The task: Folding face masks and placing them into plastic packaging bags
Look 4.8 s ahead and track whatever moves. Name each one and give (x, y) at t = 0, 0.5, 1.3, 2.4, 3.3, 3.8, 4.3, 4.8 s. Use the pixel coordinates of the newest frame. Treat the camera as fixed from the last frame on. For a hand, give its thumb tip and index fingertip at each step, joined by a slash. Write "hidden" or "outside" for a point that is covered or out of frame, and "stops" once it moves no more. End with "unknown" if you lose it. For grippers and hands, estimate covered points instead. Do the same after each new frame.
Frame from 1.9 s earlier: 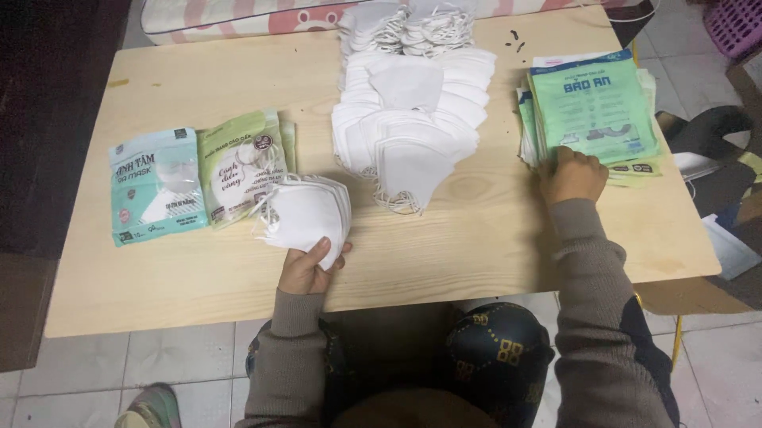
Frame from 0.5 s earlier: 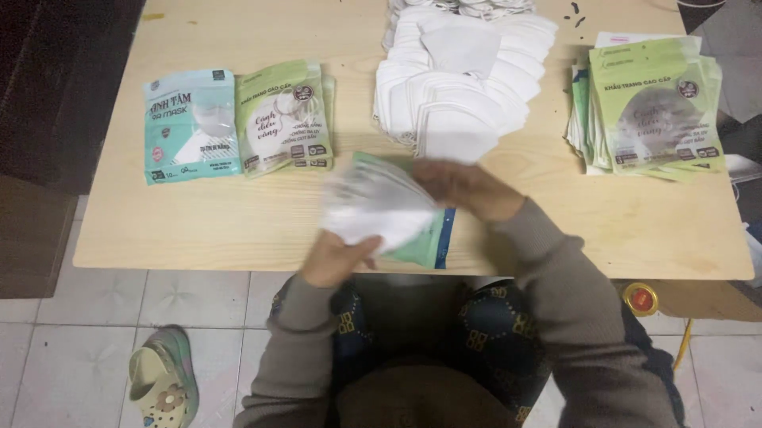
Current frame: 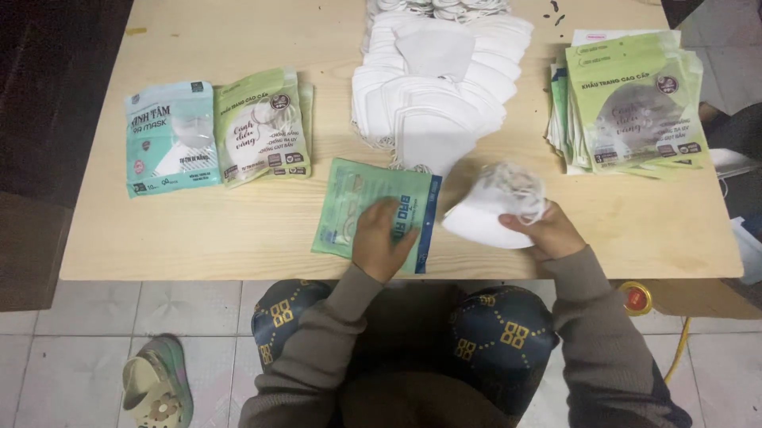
green Bao An 9A mask bag: (374, 215) (370, 209) (361, 203) (364, 213) (371, 211) (375, 213) (375, 213) (374, 204)
stack of folded white masks: (493, 209) (470, 209) (426, 224) (417, 230) (366, 211) hidden hidden hidden
left hand: (416, 225)/(399, 198) (414, 229)/(405, 212) (390, 219)/(388, 222) (397, 225)/(395, 233) (411, 233)/(408, 229) (407, 280)/(403, 240) (404, 277)/(403, 241) (386, 253)/(382, 231)
right hand: (500, 218)/(500, 192) (475, 218)/(476, 188) (424, 232)/(427, 222) (423, 245)/(424, 236) (406, 235)/(400, 219) (414, 218)/(408, 215) (417, 198)/(417, 194) (435, 221)/(437, 177)

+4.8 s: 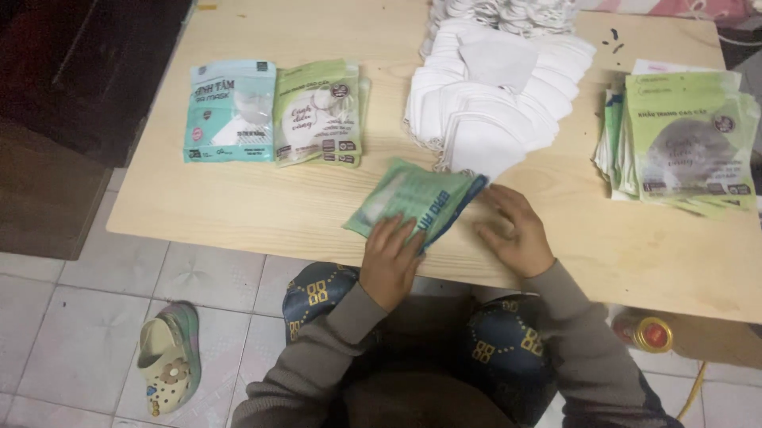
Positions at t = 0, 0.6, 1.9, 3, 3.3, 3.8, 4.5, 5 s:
green Bao An 9A mask bag: (414, 206) (354, 165) (306, 116) stops
stack of folded white masks: hidden hidden (460, 151) (439, 195) (427, 190) (421, 184) (434, 199) (426, 191)
left hand: (425, 253)/(426, 231) (254, 170)/(246, 145) (395, 158)/(390, 141) (421, 178)/(431, 173) (408, 171)/(418, 170) (399, 163)/(410, 157) (409, 170)/(423, 168) (402, 169)/(414, 167)
right hand: (476, 229)/(485, 186) (347, 187)/(349, 162) (473, 154)/(495, 128) (455, 181)/(458, 173) (478, 155)/(495, 135) (485, 148)/(492, 144) (451, 177)/(456, 168) (475, 155)/(492, 134)

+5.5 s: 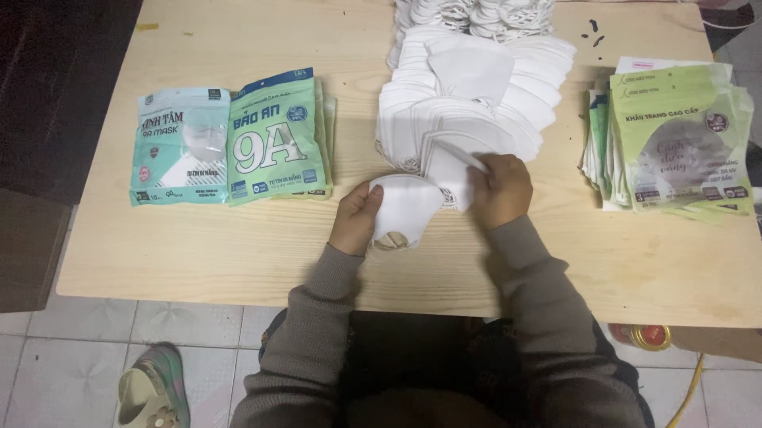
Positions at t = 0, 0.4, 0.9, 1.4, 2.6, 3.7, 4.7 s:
stack of folded white masks: (405, 208) (400, 205) (419, 221) (414, 216) (418, 219) (412, 216) (406, 211)
single white face mask: (456, 170) (473, 161) (423, 218) hidden hidden hidden hidden
single white face mask: hidden hidden hidden hidden hidden (457, 165) (474, 158)
left hand: (377, 187)/(387, 180) (373, 184)/(385, 179) (387, 191)/(404, 192) (391, 192)/(403, 191) (381, 189)/(398, 187) (388, 196)/(396, 191) (383, 189)/(393, 186)
right hand: (473, 169)/(480, 162) (504, 158)/(505, 153) (434, 202)/(439, 196) (447, 176)/(462, 156) (437, 196)/(442, 191) (472, 175)/(486, 155) (504, 152)/(516, 149)

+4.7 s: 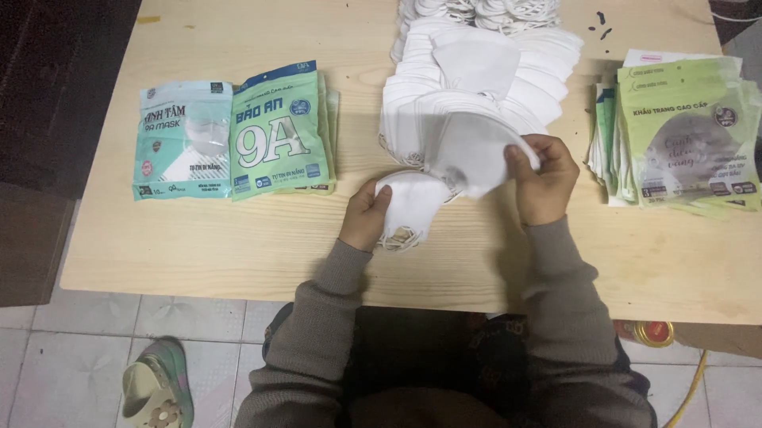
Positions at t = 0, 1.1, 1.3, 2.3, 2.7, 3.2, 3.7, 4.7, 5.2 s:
stack of folded white masks: (410, 206) (405, 209) (422, 208) (419, 209) (418, 209) (410, 207) (425, 208) (422, 210) (433, 209)
single white face mask: (479, 152) (450, 175) (425, 204) hidden hidden hidden hidden hidden hidden
single white face mask: hidden hidden hidden (462, 154) (464, 156) (488, 165) (428, 204) hidden hidden
left hand: (387, 183)/(396, 181) (385, 182)/(395, 176) (387, 180)/(397, 175) (397, 191)/(401, 182) (397, 191)/(401, 182) (391, 186)/(396, 175) (390, 180)/(401, 174) (389, 180)/(401, 178) (408, 184)/(414, 177)
right hand: (510, 145)/(521, 142) (477, 161)/(481, 155) (451, 181)/(454, 173) (476, 166)/(496, 133) (479, 156)/(492, 143) (507, 153)/(518, 143) (439, 187)/(449, 179) (438, 184)/(438, 185) (487, 157)/(513, 118)

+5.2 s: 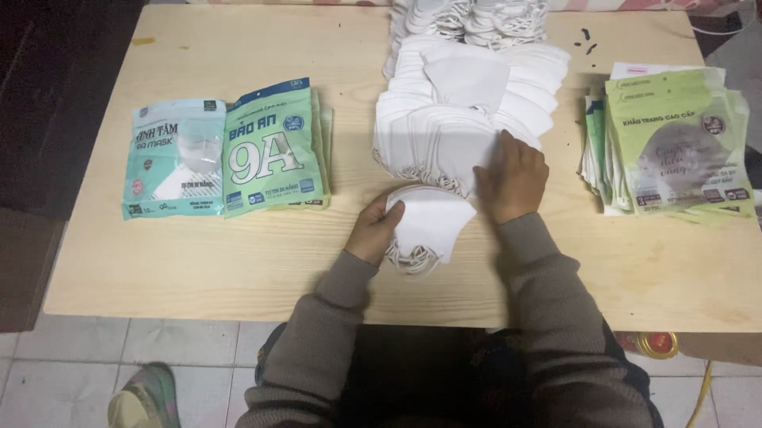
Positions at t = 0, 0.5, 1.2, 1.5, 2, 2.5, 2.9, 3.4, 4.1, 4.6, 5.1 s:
stack of folded white masks: (427, 224) (423, 219) (428, 221) (426, 219) (415, 223) (427, 226) (419, 222) (442, 214) (445, 219) (423, 222) (433, 215)
single white face mask: (474, 155) (491, 161) (431, 216) hidden hidden hidden hidden hidden hidden hidden hidden
single white face mask: hidden hidden (465, 154) (467, 154) (465, 185) (429, 221) hidden hidden hidden hidden hidden
left hand: (402, 199)/(408, 192) (397, 194)/(396, 184) (404, 199)/(406, 185) (405, 198)/(405, 183) (398, 195)/(402, 184) (399, 191)/(407, 187) (397, 197)/(396, 188) (393, 198)/(414, 183) (368, 194)/(380, 191) (408, 215)/(405, 196) (396, 197)/(383, 173)
right hand: (480, 171)/(504, 132) (521, 151)/(529, 148) (479, 165)/(492, 157) (484, 169)/(501, 148) (489, 171)/(494, 169) (453, 205)/(456, 200) (462, 213)/(444, 186) (448, 238)/(448, 218) (467, 216)/(463, 200) (466, 218)/(452, 197) (444, 229)/(454, 206)

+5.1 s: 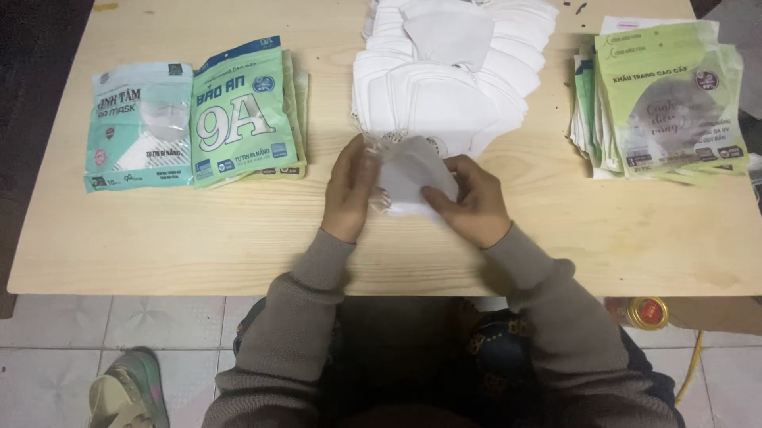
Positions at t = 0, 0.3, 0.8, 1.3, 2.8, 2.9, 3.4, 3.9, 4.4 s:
stack of folded white masks: (413, 177) (388, 205) (378, 217) (384, 217) stops
left hand: (372, 156)/(360, 134) (353, 154)/(372, 156) (346, 147)/(370, 175) (352, 143)/(369, 176) (352, 145)/(380, 172) (351, 148)/(374, 174) (350, 154)/(383, 163) (353, 151)/(379, 168) (352, 152)/(380, 162)
right hand: (425, 192)/(436, 168) (383, 223)/(392, 195) (395, 223)/(392, 199) (406, 205)/(393, 186) (398, 207)/(393, 180) (403, 204)/(389, 184) (394, 214)/(391, 186) (387, 227)/(386, 197) (398, 212)/(389, 192)

